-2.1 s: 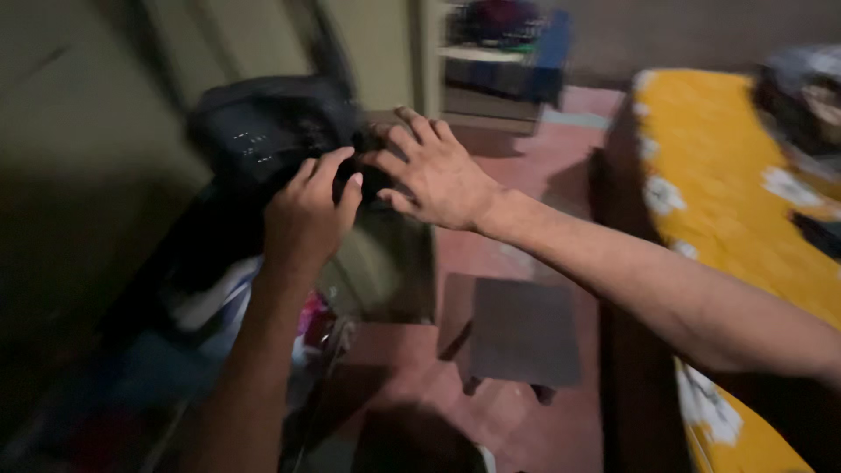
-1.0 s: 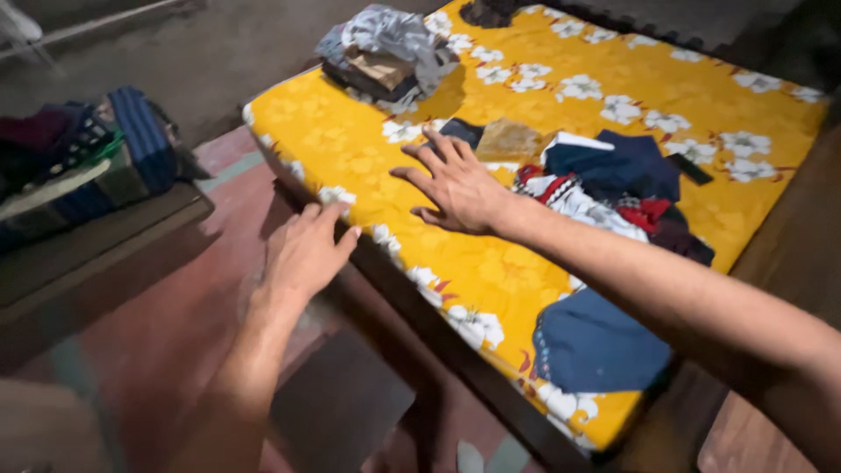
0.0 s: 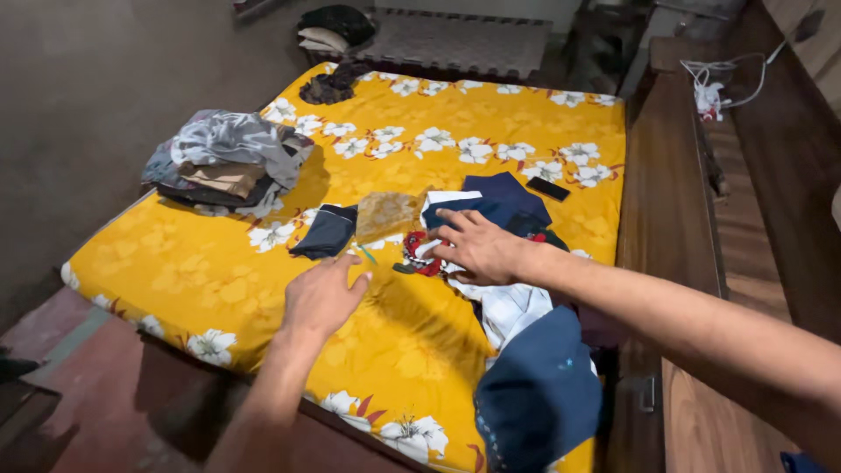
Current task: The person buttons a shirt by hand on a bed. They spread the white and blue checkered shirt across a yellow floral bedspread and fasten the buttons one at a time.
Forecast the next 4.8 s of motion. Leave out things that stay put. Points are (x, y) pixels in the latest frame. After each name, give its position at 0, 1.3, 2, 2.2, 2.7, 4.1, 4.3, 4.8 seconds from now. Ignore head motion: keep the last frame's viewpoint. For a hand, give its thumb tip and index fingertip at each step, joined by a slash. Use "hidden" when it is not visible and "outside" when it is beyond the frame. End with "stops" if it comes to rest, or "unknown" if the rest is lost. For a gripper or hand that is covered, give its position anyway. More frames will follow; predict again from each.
white and blue checkered shirt: (510, 307) (510, 307) (510, 307) (510, 307) (491, 304) (371, 360) (378, 364) (363, 377)
red-edged black and white checkered scarf: (420, 252) (420, 252) (420, 252) (420, 252) (420, 252) (429, 341) (420, 349) (420, 349)
dark teal-navy garment: (480, 213) (480, 213) (480, 213) (480, 213) (441, 251) (435, 285) stops
left hand: (367, 277)/(355, 259) (401, 258)/(403, 243) (422, 265)/(425, 257) (426, 265)/(429, 256) (434, 258)/(437, 248) (405, 298)/(406, 284) (402, 338)/(406, 325) (388, 348)/(387, 341)
right hand: (455, 280)/(426, 254) (456, 225)/(435, 218) (459, 262)/(452, 246) (453, 264)/(448, 249) (482, 284)/(481, 272) (410, 373)/(415, 355) (418, 378)/(421, 356) (392, 391)/(386, 379)

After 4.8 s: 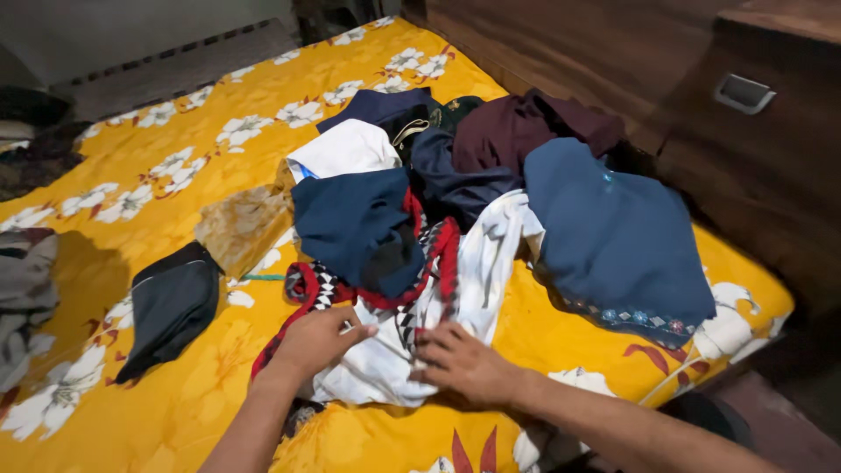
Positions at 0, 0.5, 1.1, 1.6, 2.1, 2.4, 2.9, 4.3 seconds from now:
white and blue checkered shirt: (401, 348) (418, 361) (435, 344) (433, 344) (450, 328) (440, 332) (435, 323) (312, 336)
red-edged black and white checkered scarf: (427, 269) (436, 307) (309, 298) (326, 233) (310, 195) (324, 177) (368, 158) (368, 158)
dark teal-navy garment: (357, 226) (357, 226) (335, 218) (331, 221) (320, 211) stops
left hand: (369, 336)/(354, 333) (360, 376)/(355, 358) (366, 372)/(355, 359) (364, 362)/(354, 338) (367, 356)/(356, 336) (368, 356)/(359, 332) (359, 347)/(336, 320) (346, 367)/(355, 340)
right hand: (436, 384)/(412, 373) (473, 331)/(483, 307) (348, 307)/(337, 277) (350, 183)/(342, 165) (309, 331)/(299, 316) (341, 159)/(332, 152) (382, 335)/(385, 316) (366, 338)/(373, 329)

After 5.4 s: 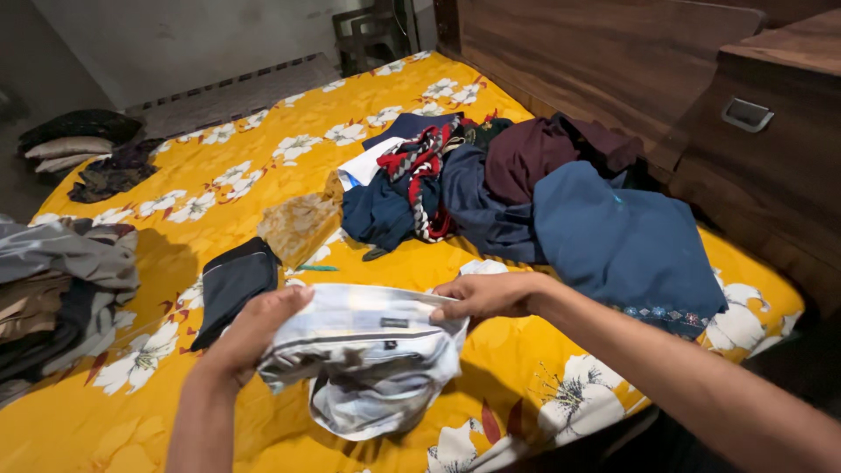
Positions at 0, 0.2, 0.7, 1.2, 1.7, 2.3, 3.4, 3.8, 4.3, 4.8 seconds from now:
white and blue checkered shirt: (368, 357) (368, 350) (378, 330) (383, 315) (395, 309) (389, 338) (301, 190) (364, 319) (377, 314) (375, 323)
left hand: (305, 291)/(322, 306) (305, 285)/(314, 294) (315, 299)/(313, 295) (289, 247)/(305, 251) (297, 268)/(313, 263) (287, 297)/(274, 294) (131, 134)/(127, 138) (387, 322)/(384, 315) (358, 335)/(350, 321) (281, 358)/(287, 362)
right hand: (437, 317)/(430, 320) (442, 319)/(423, 316) (440, 247)/(424, 239) (448, 214)/(439, 214) (450, 233)/(441, 216) (474, 245)/(463, 254) (464, 40)/(470, 52) (428, 305)/(422, 303) (444, 276)/(445, 274) (498, 270)/(497, 282)

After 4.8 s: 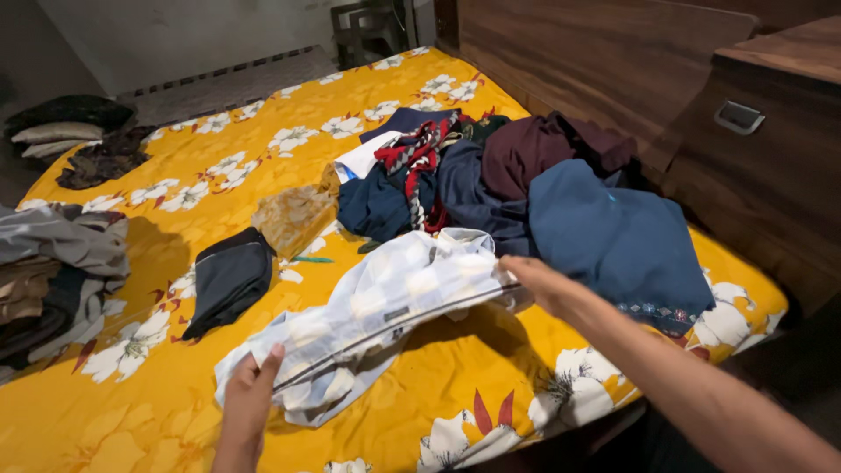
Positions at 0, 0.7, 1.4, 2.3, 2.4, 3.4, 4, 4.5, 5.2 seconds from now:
white and blue checkered shirt: (374, 315) (373, 315) (310, 278) (388, 313) (386, 311) (379, 338) (376, 345) (385, 348) (392, 343)
left hand: (280, 349)/(286, 354) (301, 382)/(299, 353) (119, 273)/(99, 274) (240, 292)/(235, 290) (238, 281)/(234, 280) (317, 316)/(336, 306) (361, 328)/(377, 321) (369, 305)/(376, 296) (385, 322)/(380, 308)
right hand: (497, 266)/(495, 278) (503, 295)/(484, 279) (483, 169)/(491, 183) (490, 194)/(479, 206) (480, 197)/(474, 212) (402, 309)/(398, 298) (388, 327)/(389, 315) (396, 304)/(398, 296) (396, 320)/(396, 312)

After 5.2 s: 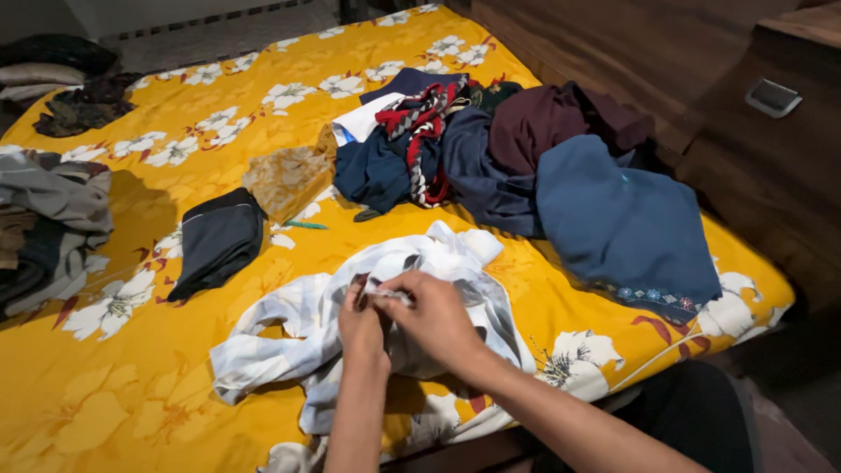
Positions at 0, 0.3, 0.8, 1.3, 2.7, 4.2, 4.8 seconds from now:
left hand: (374, 294)/(370, 279) (358, 286)/(368, 288) (378, 288)/(378, 282) (388, 296)/(391, 292) (385, 295)/(384, 285) (369, 296)/(369, 291) (369, 298)/(370, 293)
right hand: (385, 295)/(386, 286) (397, 301)/(394, 289) (397, 289)/(394, 276) (409, 298)/(401, 283) (403, 289)/(405, 286) (386, 298)/(385, 282) (389, 291)/(381, 281)

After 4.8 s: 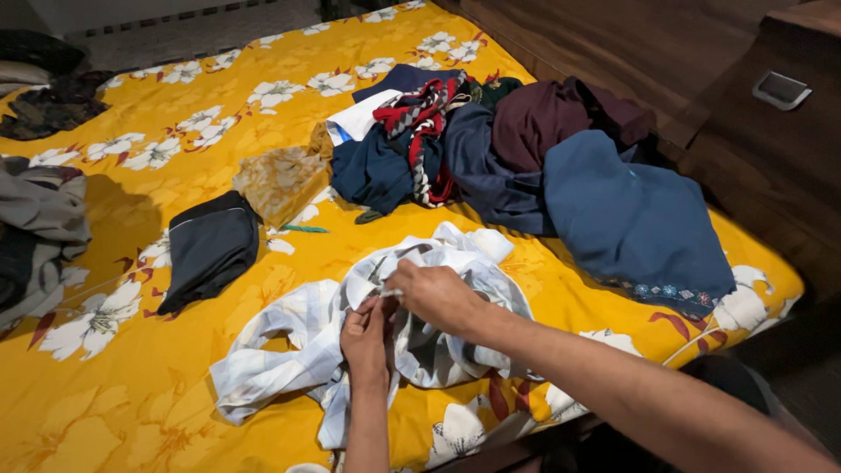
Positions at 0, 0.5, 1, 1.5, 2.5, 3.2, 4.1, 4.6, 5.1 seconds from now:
left hand: (379, 306)/(379, 300) (377, 304)/(377, 298) (382, 306)/(381, 301) (374, 304)/(375, 298) (376, 302)/(377, 296) (370, 302)/(372, 297) (367, 302)/(371, 299) (370, 307)/(366, 315) (382, 308)/(372, 302)
right hand: (404, 298)/(396, 288) (391, 313)/(392, 300) (392, 292)/(395, 286) (387, 305)/(389, 294) (385, 295)/(391, 288) (382, 301)/(384, 295) (379, 302)/(383, 298) (380, 303)/(385, 298) (385, 293)/(393, 303)

